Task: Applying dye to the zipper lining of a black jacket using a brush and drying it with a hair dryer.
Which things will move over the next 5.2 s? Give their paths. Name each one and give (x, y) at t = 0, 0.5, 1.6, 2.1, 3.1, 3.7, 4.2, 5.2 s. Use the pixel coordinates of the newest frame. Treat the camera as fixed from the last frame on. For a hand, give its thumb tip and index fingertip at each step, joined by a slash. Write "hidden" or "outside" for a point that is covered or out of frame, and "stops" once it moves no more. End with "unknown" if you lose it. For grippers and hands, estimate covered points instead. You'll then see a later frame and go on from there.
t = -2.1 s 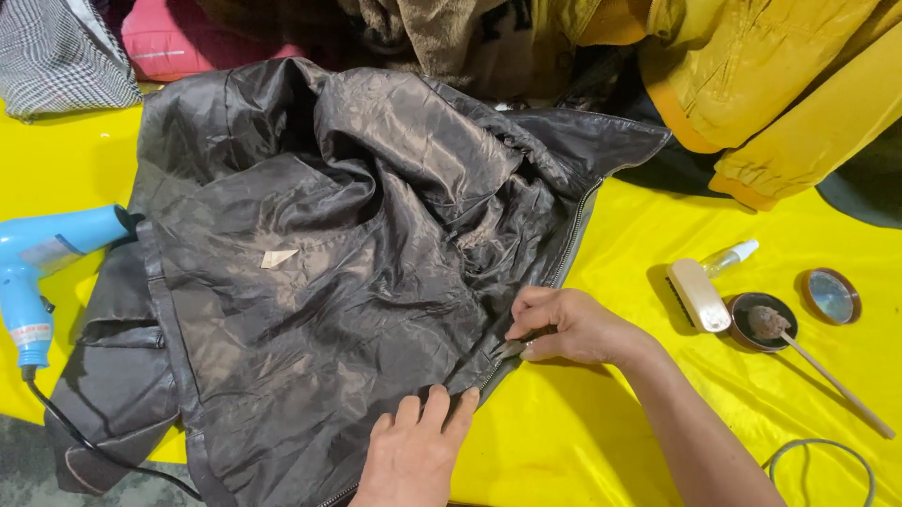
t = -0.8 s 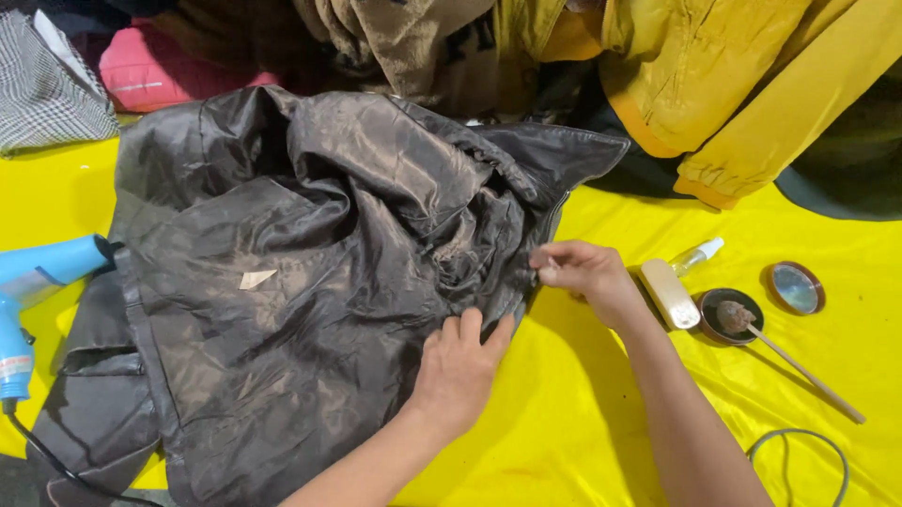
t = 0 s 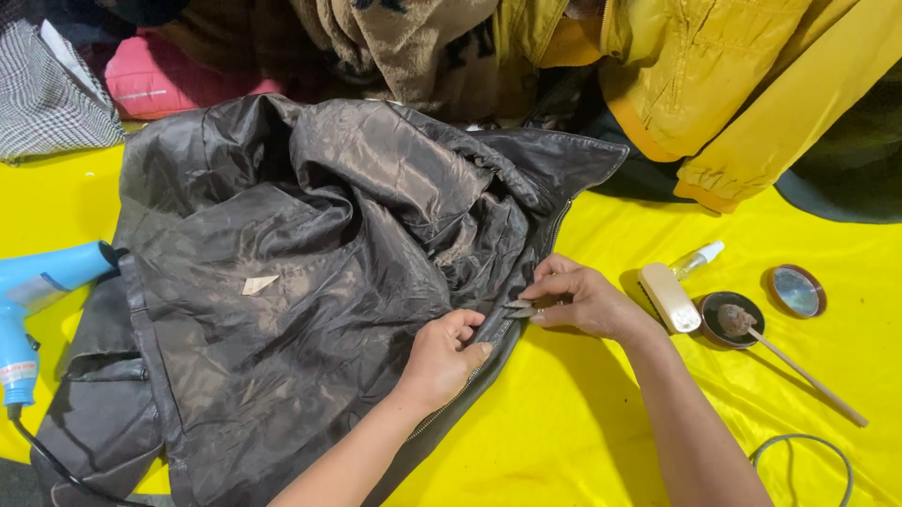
black jacket with satin lining: (321, 293) (323, 292) (323, 289) (326, 286) (336, 277) stops
metal thread snips: (543, 304) (593, 238) (585, 268) (598, 261) (597, 228) (602, 224) (600, 225) (599, 238)
left hand: (486, 347)/(481, 322) (536, 317)/(510, 267) (530, 293)/(521, 296) (537, 285)/(532, 251) (576, 233)/(564, 220) (573, 223)/(566, 220) (563, 227)/(563, 227) (569, 237)/(567, 225)
right hand: (533, 319)/(520, 303) (560, 239)/(572, 229) (572, 280)/(565, 256) (576, 266)/(576, 246) (571, 225)/(573, 217) (577, 224)/(577, 222) (581, 219)/(579, 216) (579, 238)/(585, 225)

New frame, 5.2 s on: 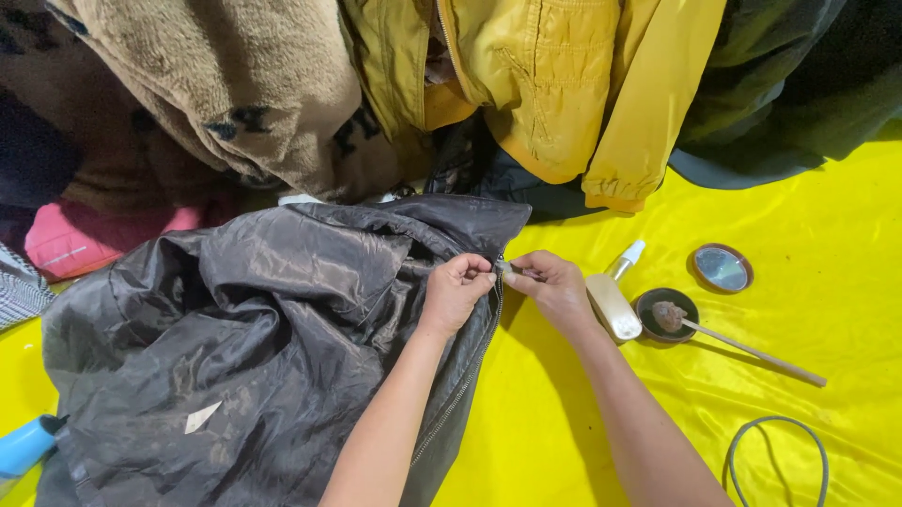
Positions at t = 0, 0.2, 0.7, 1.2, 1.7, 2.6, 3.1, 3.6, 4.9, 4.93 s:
metal thread snips: (521, 272) (518, 273) (524, 269) (524, 264) (520, 264) (517, 280) (515, 281) (523, 269) (511, 313) (512, 314)
left hand: (495, 278)/(491, 267) (494, 281)/(488, 267) (502, 284)/(490, 267) (494, 281)/(485, 269) (492, 278)/(488, 271) (490, 280)/(486, 269) (493, 298)/(482, 280) (486, 304)/(481, 304) (485, 321)/(480, 316) (485, 321)/(480, 316)
right hand: (504, 277)/(506, 263) (503, 286)/(504, 271) (501, 278)/(501, 271) (493, 273)/(497, 266) (498, 272)/(505, 246) (503, 286)/(501, 266) (492, 287)/(497, 278) (491, 280)/(495, 272) (499, 318)/(492, 298) (500, 318)/(493, 297)

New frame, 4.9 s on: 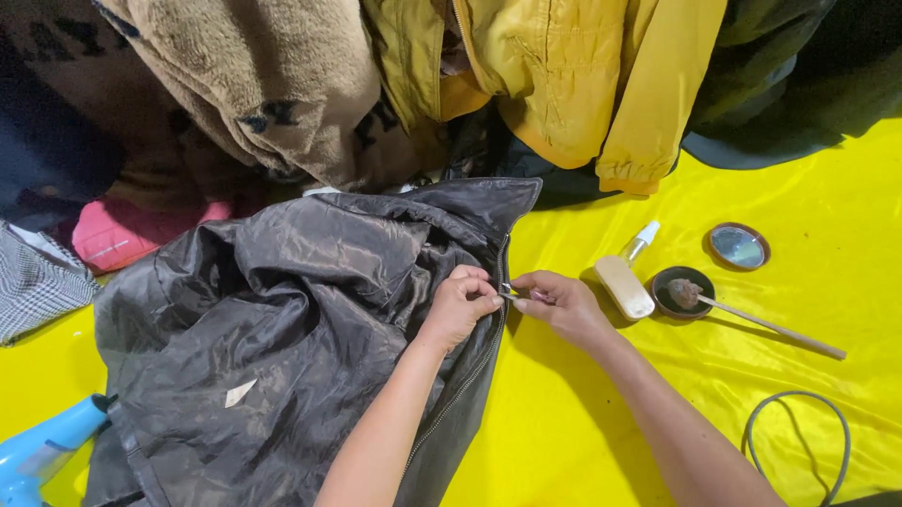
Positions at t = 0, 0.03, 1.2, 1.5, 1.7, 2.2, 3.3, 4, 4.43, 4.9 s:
metal thread snips: (527, 294) (527, 295) (530, 300) (528, 291) (542, 281) (527, 289) (515, 311) (514, 307) (506, 319) (498, 334)
left hand: (502, 305)/(497, 300) (501, 305)/(497, 300) (501, 319)/(493, 303) (501, 339)/(486, 331) (488, 321)/(494, 320) (501, 316)/(490, 324) (486, 334)/(469, 328) (472, 333)/(460, 315) (460, 350)/(458, 350) (463, 350)/(462, 351)
right hand: (515, 300)/(508, 281) (516, 300)/(509, 280) (509, 306)/(507, 301) (505, 303)/(505, 303) (509, 288)/(512, 290) (498, 298)/(507, 298) (487, 322)/(492, 325) (486, 323)/(493, 326) (489, 333)/(494, 316) (492, 339)/(477, 330)

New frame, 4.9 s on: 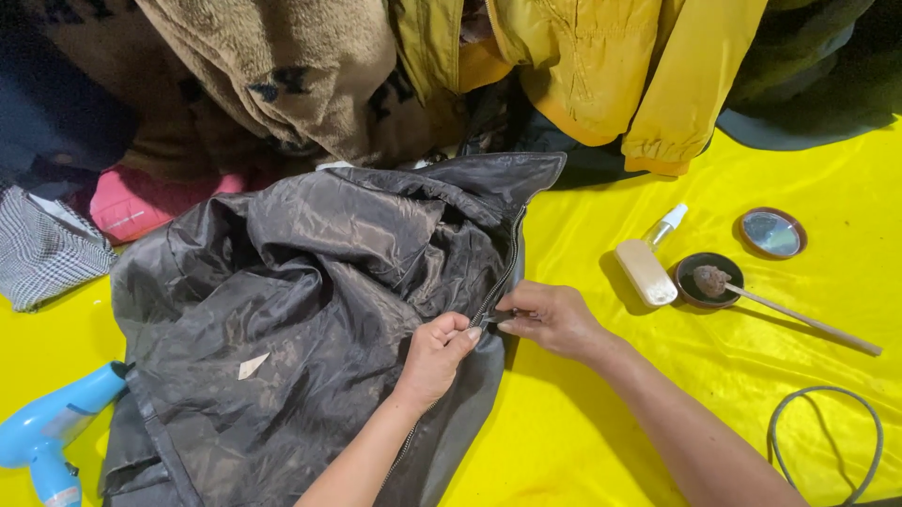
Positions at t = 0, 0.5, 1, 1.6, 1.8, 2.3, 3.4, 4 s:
metal thread snips: (513, 315) (507, 318) (507, 320) (560, 278) (571, 272) (597, 297) stops
wooden shoe brush: (645, 272) (645, 272) (645, 272) (645, 272) (645, 272) (645, 272) (638, 264) (530, 267)
left hand: (476, 331)/(475, 332) (480, 342)/(484, 328) (474, 345)/(486, 333) (467, 347)/(460, 323) (453, 359)/(457, 325) (470, 474)/(498, 371) (485, 460)/(495, 419) (503, 403)/(479, 368)
right hand: (506, 321)/(491, 310) (497, 327)/(488, 312) (492, 334)/(491, 318) (539, 285)/(549, 277) (561, 273)/(574, 267) (702, 251)/(704, 235) (615, 277)/(630, 252) (532, 283)/(516, 244)

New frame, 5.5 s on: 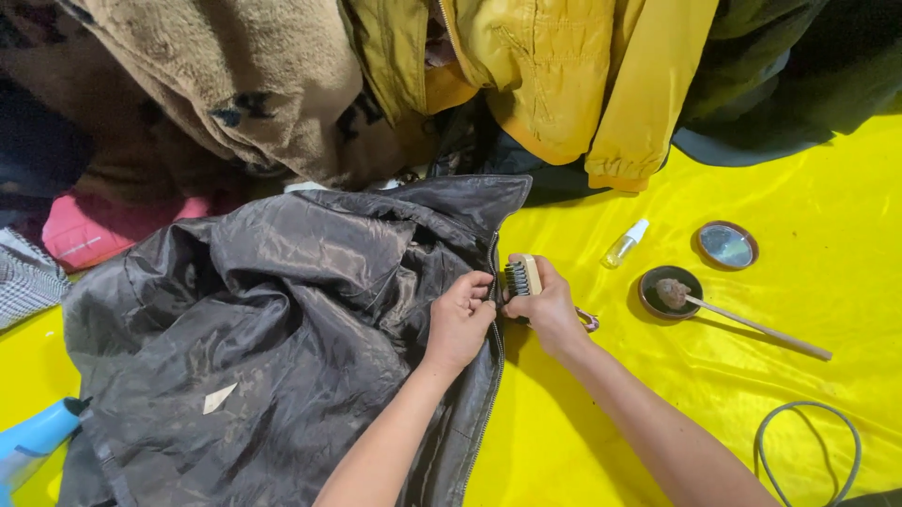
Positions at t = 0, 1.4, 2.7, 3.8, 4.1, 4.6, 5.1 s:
wooden shoe brush: (523, 279) (514, 269) (527, 224) (513, 243) (522, 234) (525, 238) (510, 277)
left hand: (492, 304)/(492, 275) (497, 307)/(500, 302) (494, 308)/(503, 298) (495, 327)/(470, 290) (493, 327)/(469, 292) (491, 324)/(470, 297) (495, 325)/(464, 289)
right hand: (506, 313)/(513, 258) (514, 291)/(494, 264) (531, 245)/(520, 220) (517, 266)/(510, 243) (523, 256)/(514, 228) (525, 264)/(519, 235) (519, 300)/(506, 277)

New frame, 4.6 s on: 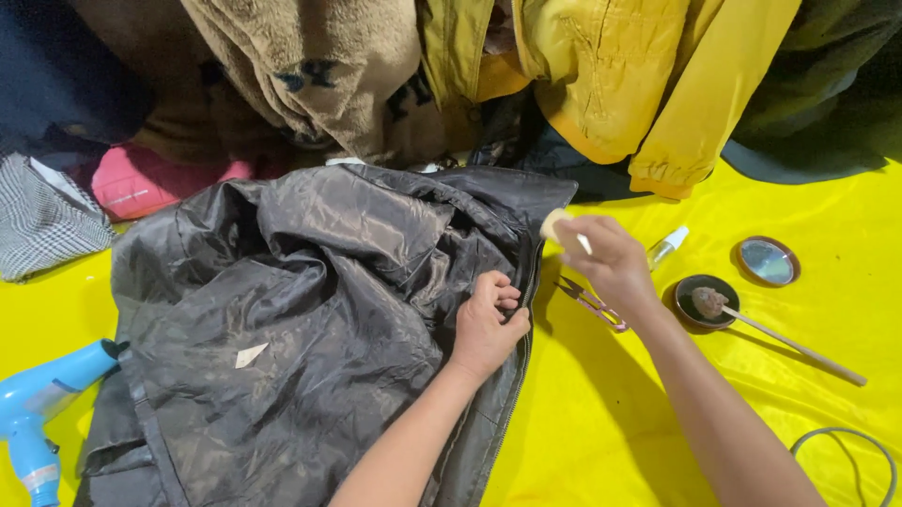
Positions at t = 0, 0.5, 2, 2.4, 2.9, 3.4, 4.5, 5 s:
wooden shoe brush: (567, 232) (547, 270) (524, 371) (530, 362) (527, 360) (502, 428) (513, 367) (483, 497)
left hand: (521, 314)/(504, 286) (526, 316)/(498, 278) (523, 310)/(537, 288) (517, 313)/(535, 290) (503, 344)/(522, 309) (497, 340)/(524, 310) (498, 344)/(524, 289) (498, 341)/(529, 290)
right hand: (563, 258)/(560, 228) (552, 294)/(543, 269) (535, 397)/(517, 372) (540, 386)/(523, 355) (532, 385)/(515, 356) (513, 453)/(497, 429) (523, 392)/(506, 372) outside/(469, 504)

